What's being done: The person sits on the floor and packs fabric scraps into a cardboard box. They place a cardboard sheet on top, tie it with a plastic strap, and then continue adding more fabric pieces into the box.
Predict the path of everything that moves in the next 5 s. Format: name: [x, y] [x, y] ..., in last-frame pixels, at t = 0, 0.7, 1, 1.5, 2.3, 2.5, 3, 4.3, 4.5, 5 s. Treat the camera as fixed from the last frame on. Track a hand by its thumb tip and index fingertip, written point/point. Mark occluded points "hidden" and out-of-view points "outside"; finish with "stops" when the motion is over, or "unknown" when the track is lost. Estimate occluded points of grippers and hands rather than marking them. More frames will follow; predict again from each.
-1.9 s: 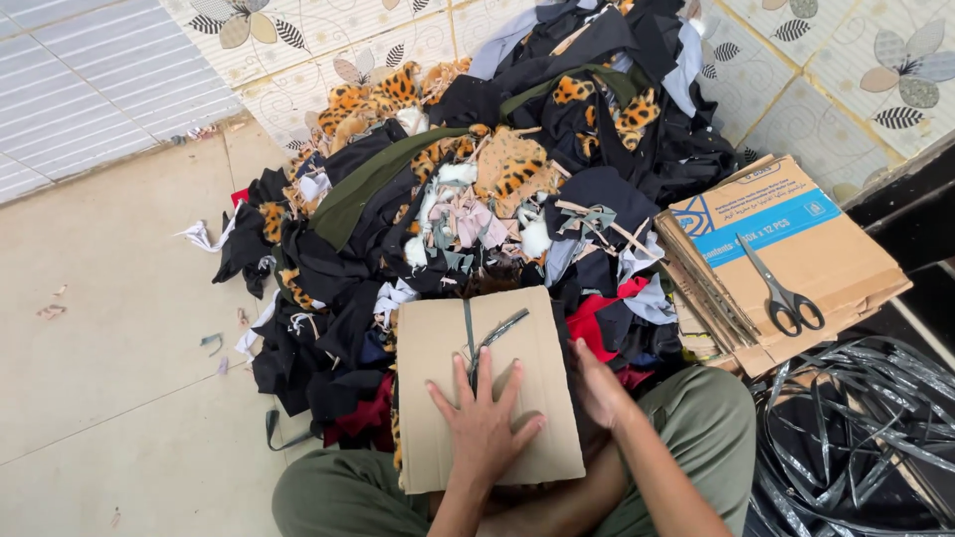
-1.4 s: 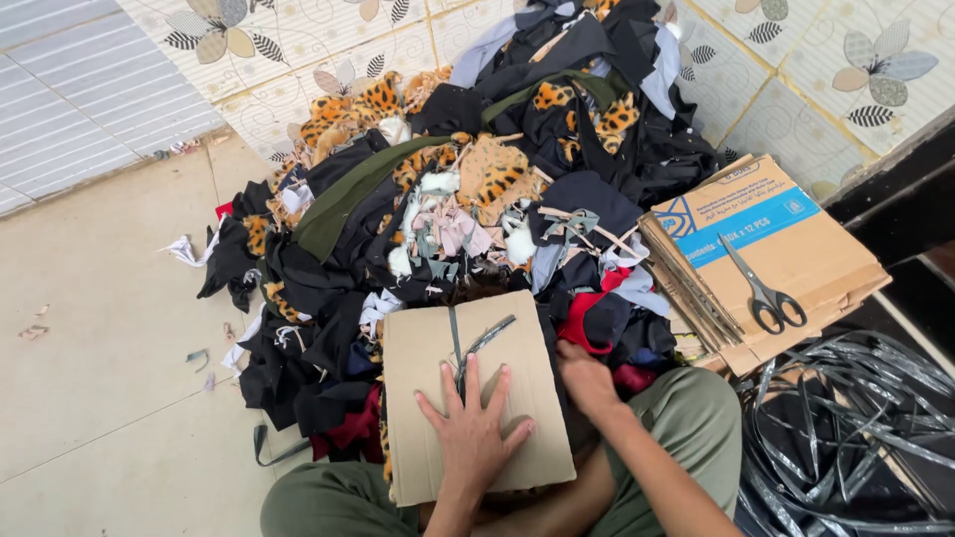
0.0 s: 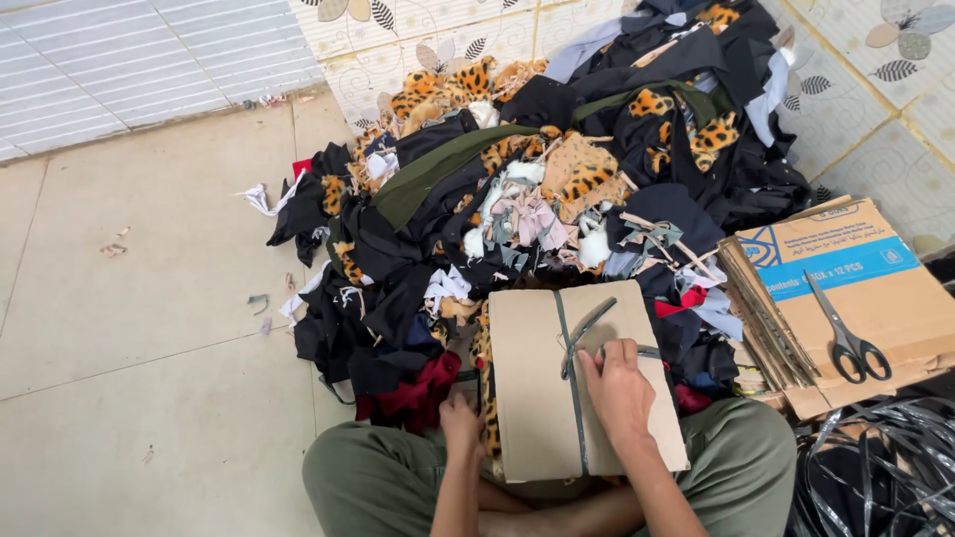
cardboard-covered bundle of fabric scraps: [579, 380] [579, 380] [579, 380] [579, 380] [561, 387] [564, 392] stops
dark plastic strap: [642, 352] [651, 352] [650, 353] [651, 357] [542, 393] [575, 374] stops
dark red fabric scrap: [413, 395] [431, 380] [449, 377] [457, 358] [439, 388] stops
left hand: [457, 395]/[465, 392] [468, 366]/[453, 376] [489, 372]/[455, 356] [505, 350]/[483, 302] [599, 384]/[626, 371] [559, 383]/[550, 343] [527, 364]/[533, 377] [552, 376]/[558, 389] [551, 380]/[560, 385] [586, 381]/[561, 382]
right hand: [582, 357]/[603, 364] [580, 354]/[603, 364] [578, 355]/[600, 364] [579, 360]/[597, 369] [556, 405]/[570, 411] [562, 366]/[572, 380] [549, 388]/[563, 390] [565, 373]/[569, 376] [583, 378]/[576, 384] [578, 376]/[580, 382]

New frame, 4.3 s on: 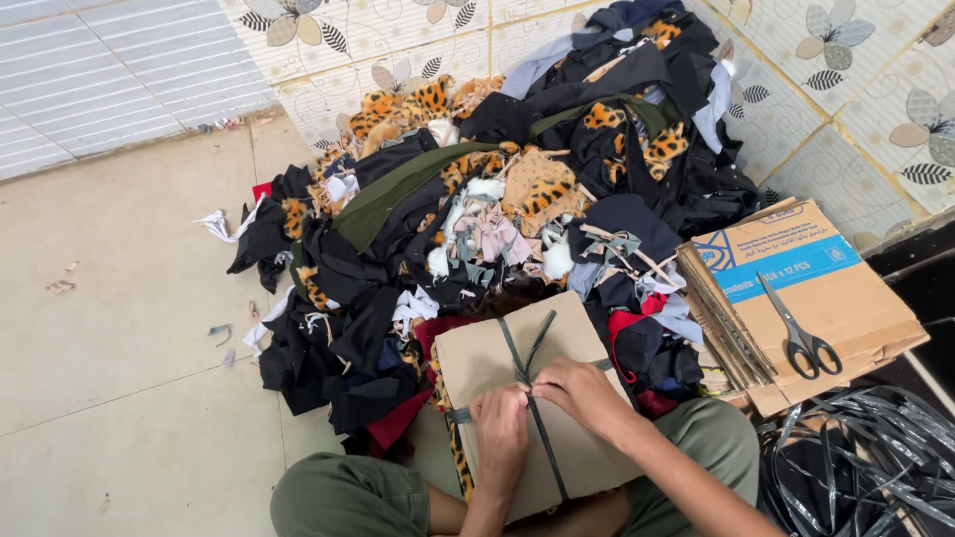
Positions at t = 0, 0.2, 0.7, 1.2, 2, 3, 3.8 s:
left hand: [520, 395]/[527, 408] [520, 400]/[528, 404] [553, 399]/[529, 401] [526, 425]/[532, 421] [532, 406]/[531, 398] [515, 394]/[514, 366] [514, 397]/[504, 390]
right hand: [534, 391]/[538, 393] [552, 395]/[546, 401] [547, 393]/[550, 399] [527, 364]/[538, 365] [539, 404]/[538, 402] [522, 401]/[531, 399] [525, 392]/[524, 395]

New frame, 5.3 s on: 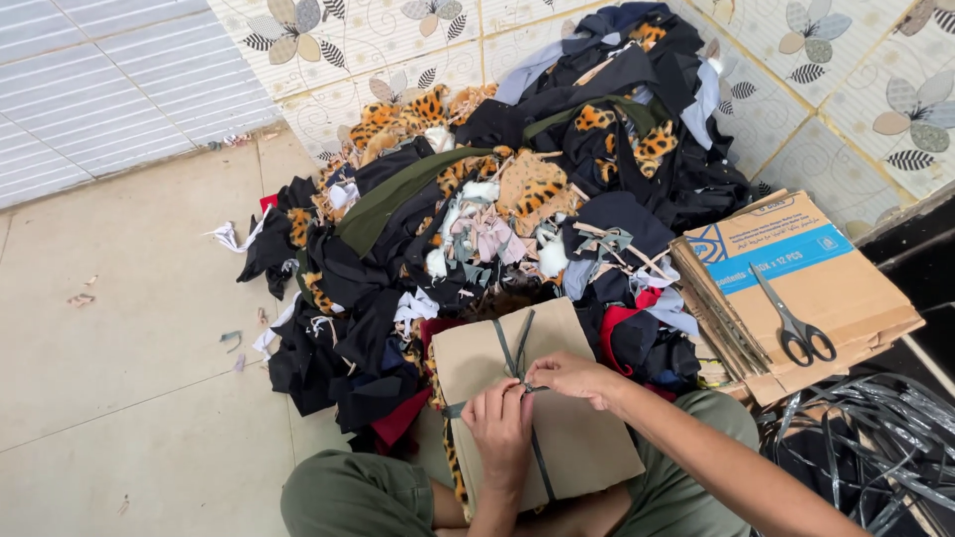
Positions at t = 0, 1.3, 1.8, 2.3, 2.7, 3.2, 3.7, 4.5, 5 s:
cardboard-covered bundle of fabric scraps: [531, 407] [520, 395] [557, 391] [856, 475] outside outside outside stops
dark plastic strap: [525, 388] outside stops
long dark plastic strap: hidden hidden hidden hidden hidden hidden [921, 536] [799, 398] [826, 411]
tangle of dark plastic straps: [862, 455] [862, 455] [862, 455] [862, 455] [862, 455] [862, 455] [846, 455] [858, 472] [905, 481]
left hand: [531, 391]/[523, 392] [434, 406]/[420, 408] unknown
right hand: [530, 376]/[530, 390] [594, 369]/[588, 378] [616, 393]/[615, 394] outside outside outside outside [787, 401]/[785, 396] [768, 462]/[769, 460]

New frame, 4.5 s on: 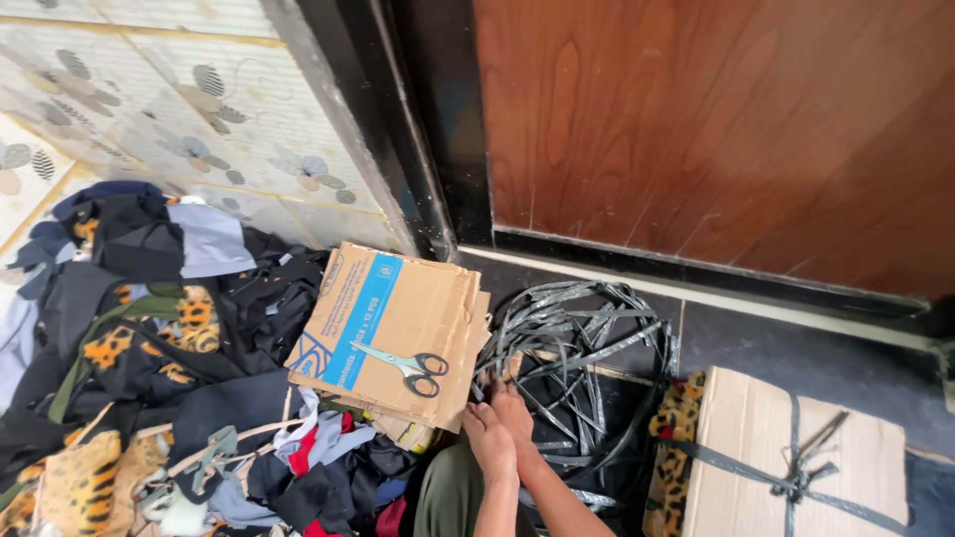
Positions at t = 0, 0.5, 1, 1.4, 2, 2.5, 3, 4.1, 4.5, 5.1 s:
long dark plastic strap: [489, 385] [498, 393] [464, 425] [470, 426] [339, 457] [322, 492] [445, 463] outside outside outside
long dark plastic strap: hidden hidden hidden hidden [445, 533] outside [457, 463] [330, 524] outside outside
tangle of dark plastic straps: [575, 373] [579, 374] [563, 394] [567, 392] [576, 368] [540, 366] stops
left hand: [479, 405]/[478, 398] [505, 407]/[505, 410] [463, 437]/[472, 441] [480, 470]/[492, 483] [326, 503]/[345, 509] [304, 528]/[313, 518] [470, 515]/[446, 513] outside outside outside
right hand: [481, 402]/[480, 396] [504, 471]/[507, 463] [456, 517]/[462, 491] [481, 406]/[450, 420] [543, 397]/[523, 399] outside/[534, 517] [468, 498]/[466, 489] outside outside outside

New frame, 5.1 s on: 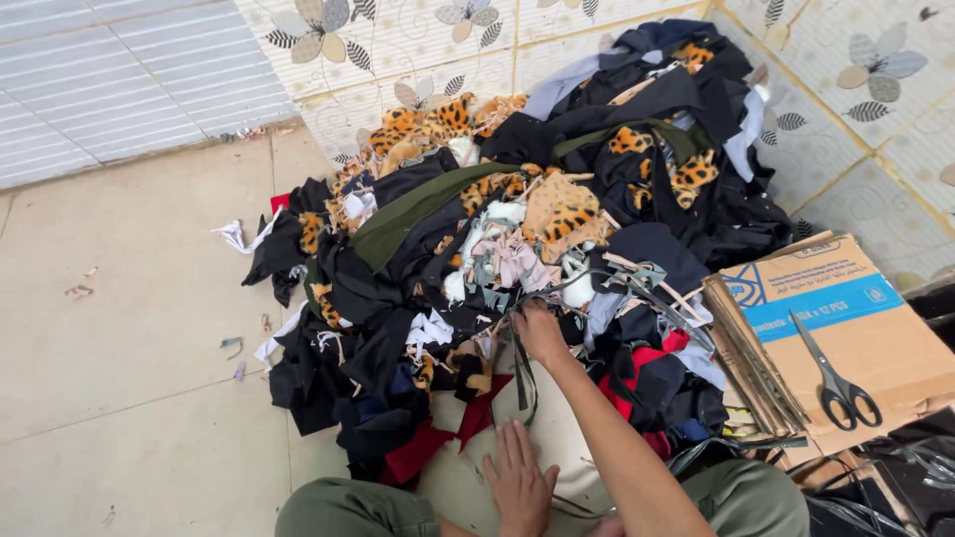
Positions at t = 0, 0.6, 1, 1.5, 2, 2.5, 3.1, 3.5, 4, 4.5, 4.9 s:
long dark plastic strap: [524, 391] [501, 409] [513, 392] [513, 392] [513, 392] [487, 390] [485, 393] stops
long dark plastic strap: [575, 504] [549, 397] [513, 422] [483, 428] [456, 435] [461, 431] [461, 431] [461, 431] [461, 431] [461, 431] [469, 428]
left hand: [557, 468]/[515, 422] [549, 470]/[545, 433] [509, 422]/[500, 402] [419, 422]/[434, 422] [525, 443]/[502, 413] [542, 461]/[506, 418] [527, 457]/[508, 415] [540, 460]/[509, 415] [544, 462]/[511, 414] [552, 480]/[531, 419] [551, 480]/[533, 420]
right hand: [512, 314]/[523, 319] [556, 407]/[556, 404] [525, 428]/[515, 423] [561, 413]/[556, 409] [544, 404]/[544, 398] [522, 363]/[522, 368] [556, 421]/[559, 422] [547, 503]/[546, 493] outside [558, 476]/[557, 471] [586, 435]/[595, 395]

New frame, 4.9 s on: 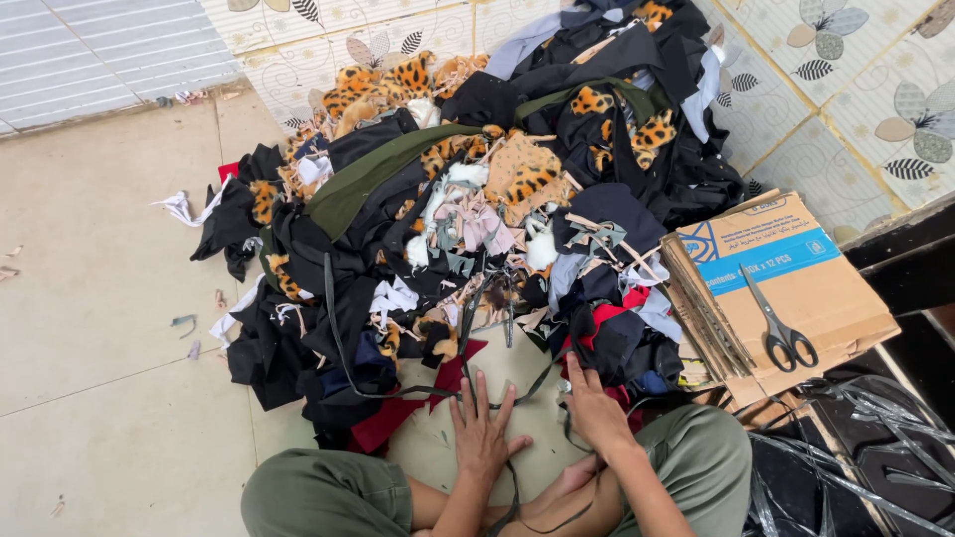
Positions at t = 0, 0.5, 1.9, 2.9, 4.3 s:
long dark plastic strap: [464, 365] [464, 365] [471, 363] [489, 357] [492, 432]
left hand: [532, 441]/[514, 383] [532, 442]/[514, 385] [536, 449]/[506, 389] [524, 422]/[511, 400] [461, 426]/[488, 372]
right hand: [565, 395]/[572, 357] [566, 379]/[564, 374] [494, 355]/[477, 340] [472, 287]/[481, 286] outside/[501, 531]

